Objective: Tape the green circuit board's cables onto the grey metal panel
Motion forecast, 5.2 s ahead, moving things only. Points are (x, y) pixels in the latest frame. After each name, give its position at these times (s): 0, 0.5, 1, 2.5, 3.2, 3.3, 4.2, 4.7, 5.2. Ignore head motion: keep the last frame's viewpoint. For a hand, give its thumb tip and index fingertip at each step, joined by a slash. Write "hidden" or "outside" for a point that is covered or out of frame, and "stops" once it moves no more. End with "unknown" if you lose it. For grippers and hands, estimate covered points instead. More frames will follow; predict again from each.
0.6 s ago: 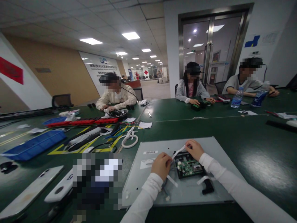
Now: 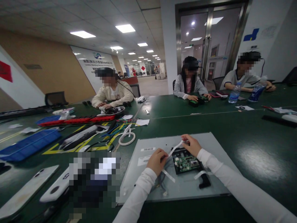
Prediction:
left hand: (166, 157)/(169, 157) (165, 158)/(169, 158) (165, 158)/(169, 158) (166, 158)/(169, 157) (166, 158)/(169, 158) (166, 159)/(169, 157) (163, 159)/(167, 157) (137, 152)/(138, 150) (159, 166)/(163, 167)
right hand: (184, 144)/(181, 138) (185, 146)/(179, 147) (185, 148)/(178, 146) (182, 150)/(178, 148) (182, 147)/(179, 146) (182, 147)/(179, 146) (185, 145)/(182, 144) (217, 148)/(213, 145) (215, 153)/(209, 149)

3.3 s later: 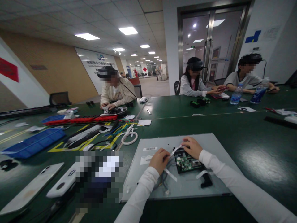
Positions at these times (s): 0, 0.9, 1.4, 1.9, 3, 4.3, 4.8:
left hand: (168, 158)/(171, 157) (165, 158)/(169, 157) (140, 151)/(141, 149) (162, 165)/(165, 165) (157, 164)/(162, 163) (172, 199)/(169, 159) (171, 203)/(170, 160)
right hand: (184, 147)/(181, 146) (187, 145)/(183, 143) (218, 148)/(215, 145) (216, 153)/(211, 149) (216, 153)/(211, 149) (215, 153)/(210, 148) (214, 152)/(209, 146)

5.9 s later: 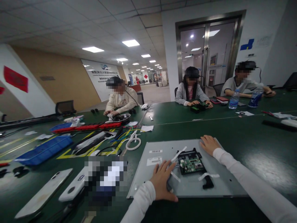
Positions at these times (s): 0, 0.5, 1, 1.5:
grey metal panel: (181, 167) (194, 170) (205, 175) (204, 170)
green circuit board in black bracket with cables: (191, 164) (202, 170) (200, 173) (207, 168)
white tape strip: (180, 153) (192, 154) (196, 155) (200, 154)
left hand: (176, 203)/(175, 164) (175, 196)/(175, 162) (166, 169)/(161, 153) (156, 161)/(155, 151)
right hand: (201, 143)/(201, 138) (221, 153)/(220, 145) (203, 178)/(197, 160) (169, 165)/(166, 157)

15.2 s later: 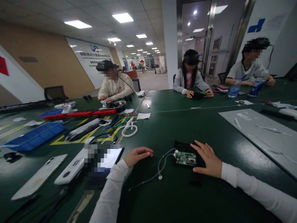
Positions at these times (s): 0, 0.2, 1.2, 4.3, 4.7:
grey metal panel: (271, 138) (271, 138) (271, 138) (238, 138) (206, 144)
green circuit board in black bracket with cables: (186, 159) (187, 158) (188, 154) (186, 156) (182, 154)
white tape strip: (271, 130) (271, 130) (271, 130) (231, 123) (198, 129)
left hand: (150, 153)/(153, 152) (149, 151)/(151, 150) (180, 167)/(177, 139) (174, 163)/(172, 132) (164, 158)/(167, 128)
right hand: (196, 170)/(192, 146) (197, 167)/(193, 145) (198, 155)/(195, 142) (241, 124)/(250, 125) (208, 124)/(213, 123)

